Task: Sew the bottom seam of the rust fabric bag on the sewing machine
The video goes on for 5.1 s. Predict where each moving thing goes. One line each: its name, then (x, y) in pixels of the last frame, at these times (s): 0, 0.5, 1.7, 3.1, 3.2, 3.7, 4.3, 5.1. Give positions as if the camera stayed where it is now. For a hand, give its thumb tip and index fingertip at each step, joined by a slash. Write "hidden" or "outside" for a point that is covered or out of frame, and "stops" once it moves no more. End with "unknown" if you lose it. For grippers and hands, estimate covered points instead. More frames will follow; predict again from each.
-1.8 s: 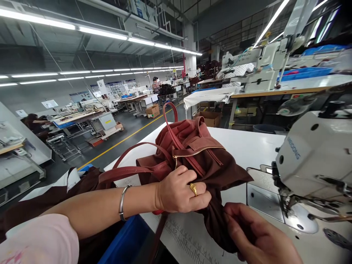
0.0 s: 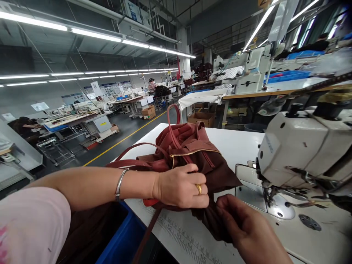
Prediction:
rust fabric zippered bag: (190, 166) (193, 168) (195, 171) (174, 166) (174, 166) (175, 167) (174, 171) (173, 172)
left hand: (205, 196)/(202, 195) (204, 204)/(211, 206) (212, 213)/(214, 214) (155, 216)/(161, 206) (158, 214)/(162, 206) (146, 204)/(152, 203) (145, 203)/(149, 204) (149, 203)/(152, 207)
right hand: (217, 206)/(222, 214) (220, 217)/(220, 216) (229, 215)/(223, 217) (178, 199)/(175, 192) (176, 199)/(172, 192) (164, 199)/(161, 197) (154, 195)/(153, 211) (152, 201)/(157, 207)

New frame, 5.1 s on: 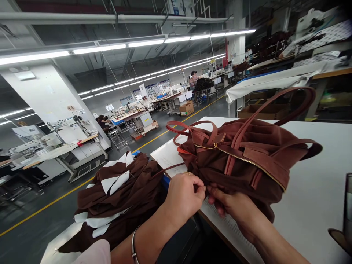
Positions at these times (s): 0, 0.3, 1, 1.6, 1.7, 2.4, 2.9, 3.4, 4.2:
rust fabric zippered bag: (232, 163) (235, 162) (235, 163) (233, 164) (233, 163) (234, 162) (236, 156) (230, 152) (224, 141)
left hand: (203, 186)/(206, 192) (205, 182)/(204, 187) (212, 202)/(213, 196) (204, 196)/(206, 197) (200, 196)/(204, 194) (201, 192)/(206, 194) (199, 186)/(203, 188) (203, 182)/(205, 188) (199, 159)/(200, 160)
right hand: (207, 185)/(211, 193) (211, 187)/(213, 194) (213, 192)/(218, 206) (209, 186)/(213, 201) (209, 185)/(213, 203) (209, 185)/(216, 202) (219, 184)/(218, 189) (213, 171)/(209, 159) (217, 141)/(211, 145)

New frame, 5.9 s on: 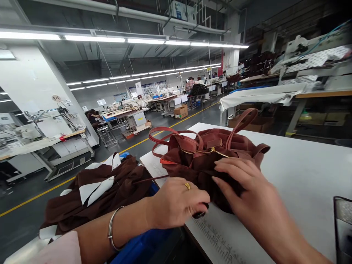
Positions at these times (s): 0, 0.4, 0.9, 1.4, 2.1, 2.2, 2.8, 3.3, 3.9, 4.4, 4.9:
rust fabric zippered bag: (213, 165) (215, 168) (216, 168) (219, 168) (231, 182) (232, 183) (233, 182) (235, 181) (238, 179) (242, 182) (245, 184)
left hand: (207, 203)/(208, 200) (196, 183)/(208, 192) (199, 186)/(207, 198) (210, 191)/(216, 196) (237, 223)/(233, 222) (238, 225)/(235, 223) (239, 227)/(240, 228) (243, 221)/(249, 224) (240, 227)/(268, 218) (266, 218)/(266, 216) (252, 221)/(288, 237)
right hand: (218, 178)/(214, 174) (206, 202)/(208, 209) (204, 205)/(204, 205) (219, 203)/(221, 208) (254, 234)/(248, 232) (254, 232)/(247, 232) (249, 229)/(249, 237) (259, 232)/(256, 237) (267, 234)/(252, 226) (317, 253)/(305, 258) (291, 251)/(298, 263)

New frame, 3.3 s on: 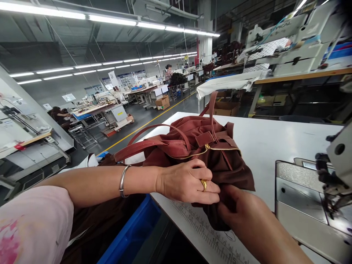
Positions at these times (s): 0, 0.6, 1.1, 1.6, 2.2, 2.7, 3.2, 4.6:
rust fabric zippered bag: (205, 162) (207, 160) (209, 162) (212, 164) (214, 166) (217, 167) (215, 167) (210, 169)
left hand: (210, 197)/(215, 197) (207, 203)/(229, 189) (228, 189)/(228, 187) (217, 195)/(242, 201) (221, 200)/(237, 210) (226, 202)/(238, 208) (223, 202)/(239, 211) (219, 214)/(228, 212)
right hand: (224, 201)/(221, 206) (229, 202)/(219, 197) (261, 208)/(253, 214) (244, 211)/(249, 219) (265, 205)/(255, 213) (254, 215)/(255, 219) (250, 228)/(254, 229) (235, 213)/(241, 222)

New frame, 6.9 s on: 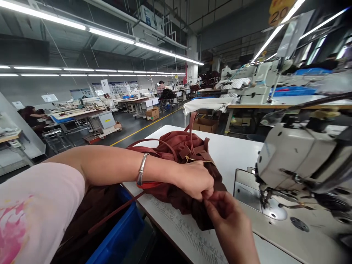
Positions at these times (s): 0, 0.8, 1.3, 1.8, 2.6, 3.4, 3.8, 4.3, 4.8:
left hand: (200, 198)/(201, 201) (193, 202)/(192, 204) (188, 201)/(187, 200) (184, 200)/(185, 202) (181, 200)/(183, 206) (180, 204)/(178, 205) (174, 207)/(178, 205) (190, 204)/(185, 201) (196, 198)/(192, 199)
right hand: (204, 198)/(208, 198) (198, 202)/(199, 213) (191, 208)/(195, 214) (188, 200)/(191, 213) (182, 204)/(185, 215) (183, 207)/(187, 216) (178, 206)/(182, 217) (184, 211)/(184, 210) (190, 205)/(188, 206)

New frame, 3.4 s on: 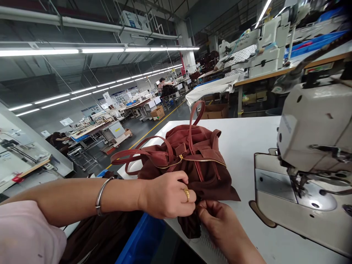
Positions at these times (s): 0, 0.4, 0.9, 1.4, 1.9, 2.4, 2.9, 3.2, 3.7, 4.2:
left hand: (188, 207)/(186, 208) (181, 210)/(186, 207) (198, 204)/(193, 202) (206, 196)/(202, 198) (210, 199)/(204, 194) (195, 188)/(194, 194) (200, 198)/(198, 201) (202, 197)/(200, 201) (200, 195)/(198, 201) (204, 196)/(201, 199)
right hand: (194, 208)/(200, 217) (189, 207)/(195, 219) (195, 213)/(197, 210) (201, 206)/(201, 206) (209, 201)/(207, 205) (206, 202)/(205, 204) (204, 206)/(203, 206) (208, 213)/(205, 204) (200, 201)/(201, 210) (203, 204)/(202, 205)

